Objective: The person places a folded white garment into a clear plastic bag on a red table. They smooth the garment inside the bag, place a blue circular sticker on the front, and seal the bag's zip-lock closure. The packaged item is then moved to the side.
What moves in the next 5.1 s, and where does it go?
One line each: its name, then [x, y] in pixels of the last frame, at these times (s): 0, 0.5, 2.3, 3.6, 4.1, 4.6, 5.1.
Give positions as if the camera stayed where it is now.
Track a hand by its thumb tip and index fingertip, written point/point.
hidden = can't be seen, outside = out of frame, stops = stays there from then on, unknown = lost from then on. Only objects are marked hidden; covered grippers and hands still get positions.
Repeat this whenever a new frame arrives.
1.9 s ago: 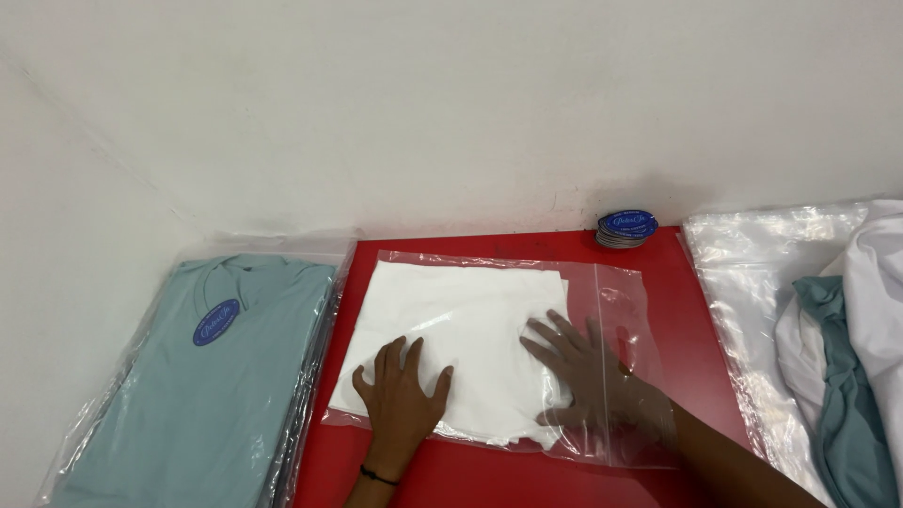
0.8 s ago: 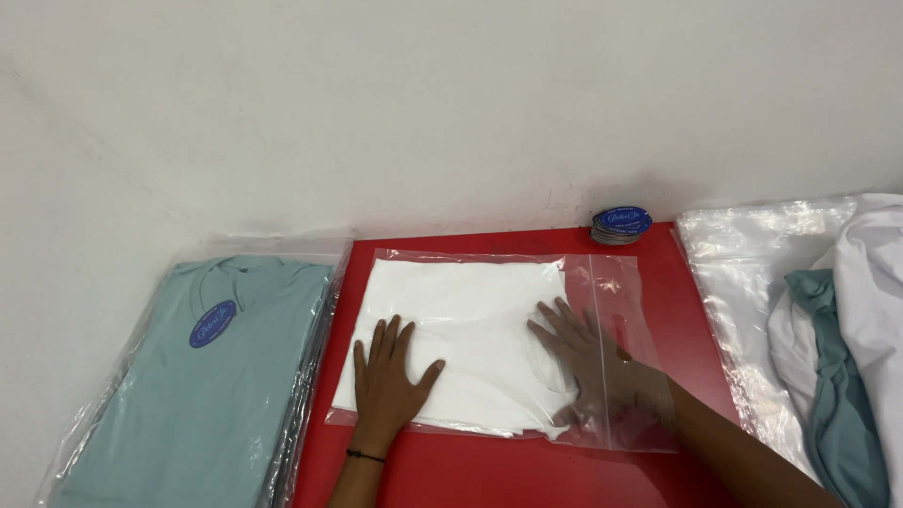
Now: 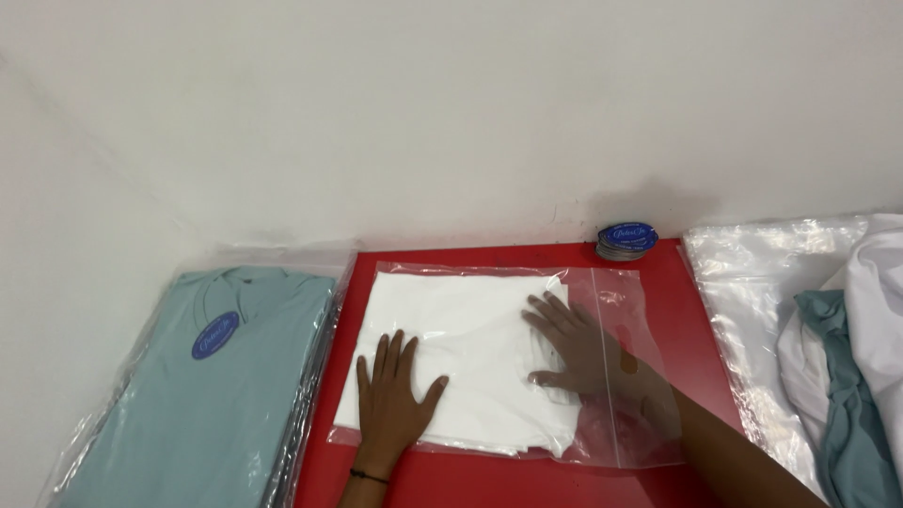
blue oval label: [628, 236] [628, 236] [628, 236] [628, 236] [628, 232] [617, 278] [597, 281]
left hand: [444, 379]/[413, 337] [444, 379]/[415, 337] [442, 376]/[415, 337] [441, 379]/[414, 340] [442, 379]/[411, 337] [433, 398]/[460, 363] [480, 396]/[462, 357]
right hand: [526, 378]/[523, 312] [548, 445]/[527, 345] [606, 343]/[613, 304] [627, 240]/[626, 241] [640, 233]/[631, 234] [613, 282]/[626, 281] [607, 289]/[594, 276]

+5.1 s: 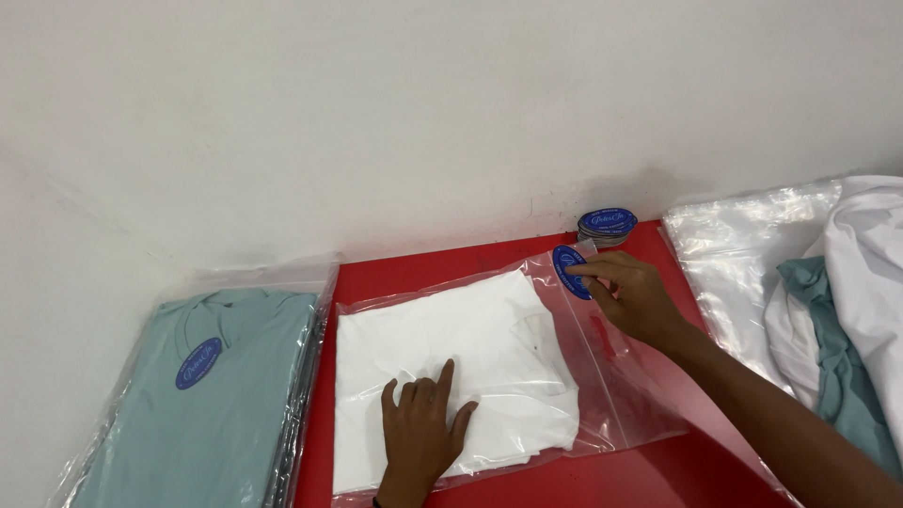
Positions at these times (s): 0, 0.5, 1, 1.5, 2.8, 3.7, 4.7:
clear plastic zip-lock bag: [491, 367] [485, 364] [484, 367] [487, 364] [490, 371] [518, 386] [545, 399]
folded white T-shirt: [451, 378] [447, 375] [446, 376] [448, 372] [452, 379] [496, 406] [548, 420]
blue oval label: [573, 272] [622, 274] [556, 329] [500, 350] [501, 354] [529, 354] [529, 367]
left hand: [470, 400]/[448, 362] [440, 383]/[443, 374] [439, 383]/[442, 375] [443, 386]/[443, 372] [419, 377]/[410, 349] [388, 380]/[383, 358] [456, 400]/[457, 385]
right hand: [587, 279]/[572, 267] [632, 272]/[619, 273] [571, 327]/[554, 329] [541, 350]/[500, 353] [589, 326]/[589, 277] [553, 380]/[535, 342] [539, 383]/[508, 339]

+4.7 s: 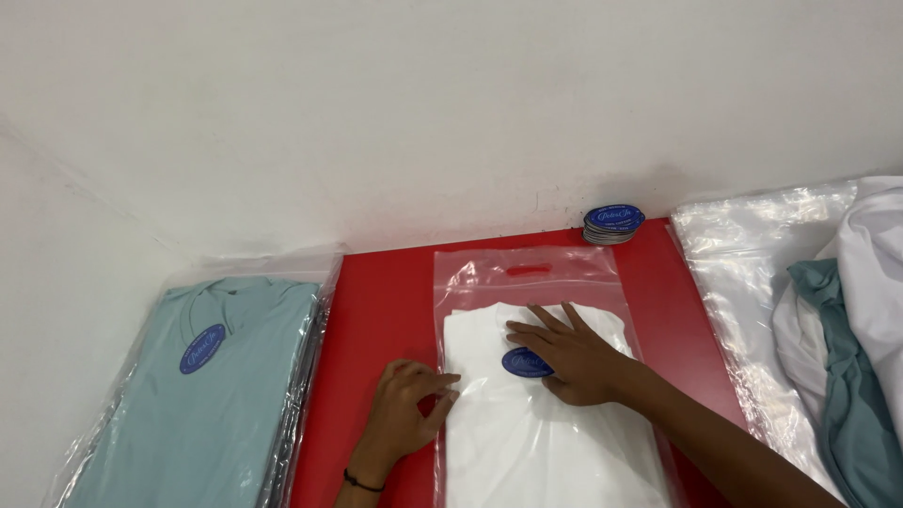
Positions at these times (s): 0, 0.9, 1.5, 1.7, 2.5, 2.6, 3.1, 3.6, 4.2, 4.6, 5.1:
left hand: [454, 393]/[456, 379] [430, 304]/[427, 306] [441, 305]/[443, 311] [441, 305]/[444, 308] [446, 306]/[444, 309] [453, 309]/[447, 308] [451, 307]/[449, 304] [462, 312]/[454, 308] stops
right hand: [538, 379]/[508, 335] [508, 398]/[493, 345] [513, 378]/[498, 334] [492, 320]/[482, 271] [463, 301]/[459, 292] [463, 302]/[460, 293] [472, 303]/[464, 291] [478, 304]/[468, 290] [474, 306]/[463, 294] [471, 305]/[461, 295] [486, 300]/[481, 287]

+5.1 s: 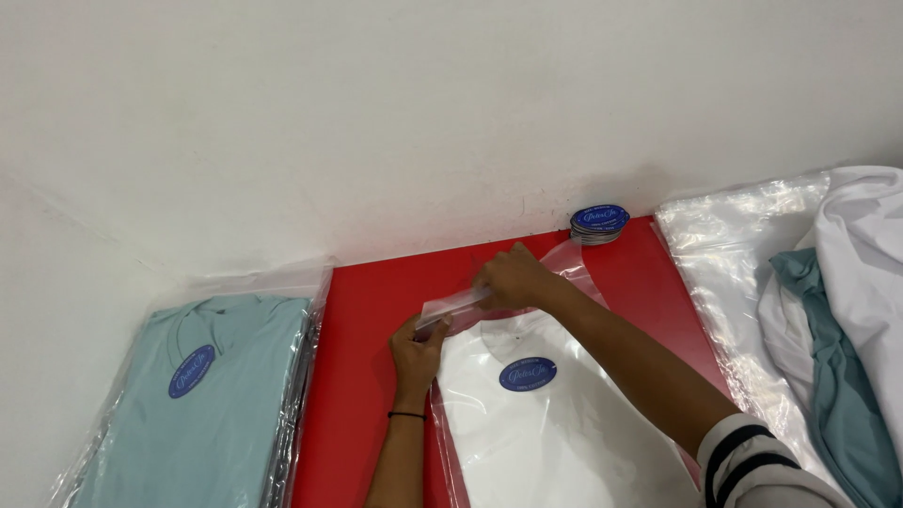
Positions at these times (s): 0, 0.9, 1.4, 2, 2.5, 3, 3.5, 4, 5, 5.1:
blue oval label: [528, 374] [530, 375] [530, 375] [527, 374] [530, 376] [545, 366] stops
left hand: [450, 320]/[446, 324] [450, 323]/[448, 326] [449, 322]/[446, 325] [450, 317]/[446, 314] [467, 324]/[454, 291] [531, 336]/[518, 305] [523, 316]/[509, 287] [527, 322]/[516, 295] stops
right hand: [478, 308]/[473, 295] [498, 303]/[495, 289] [496, 305]/[489, 292] [538, 287]/[530, 252] [554, 386]/[563, 324] [551, 377]/[559, 322] [558, 346]/[562, 307] [551, 346]/[560, 308] [556, 313]/[525, 296] [555, 314]/[525, 294]

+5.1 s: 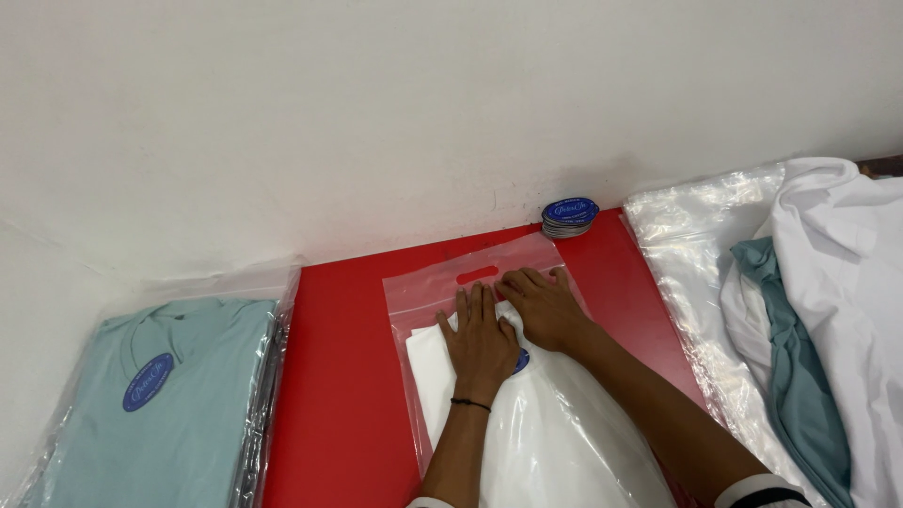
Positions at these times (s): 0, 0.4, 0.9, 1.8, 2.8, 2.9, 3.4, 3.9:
right hand: [529, 307]/[499, 287] [524, 308]/[498, 289] [524, 307]/[498, 288] [531, 303]/[518, 283] [528, 313]/[525, 293] [529, 312]/[525, 293] [528, 311]/[532, 288] [524, 308]/[530, 278]

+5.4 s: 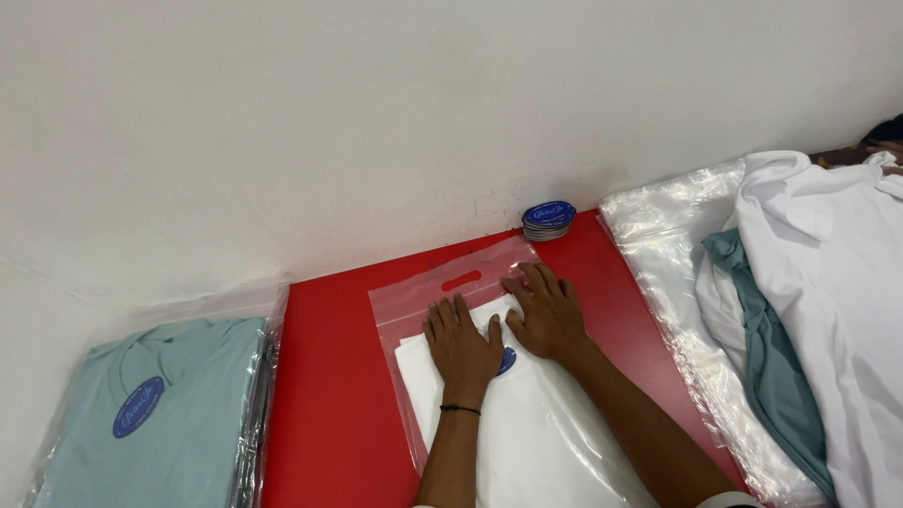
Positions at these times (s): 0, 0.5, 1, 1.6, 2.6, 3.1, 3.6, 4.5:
blue oval label: [505, 360] [505, 360] [505, 360] [505, 360] [505, 360] [505, 360] [505, 360] [469, 365]
left hand: [495, 315]/[458, 298] [496, 313]/[452, 301] [483, 305]/[442, 304] [459, 314]/[431, 310] [455, 309]/[412, 310] [456, 311]/[409, 311] [457, 313]/[410, 312] [415, 336]/[393, 320]
right hand: [511, 311]/[504, 282] [511, 310]/[503, 283] [510, 309]/[503, 283] [509, 308]/[515, 275] [507, 309]/[524, 273] [507, 301]/[510, 278] [506, 302]/[508, 277] [527, 313]/[531, 282]

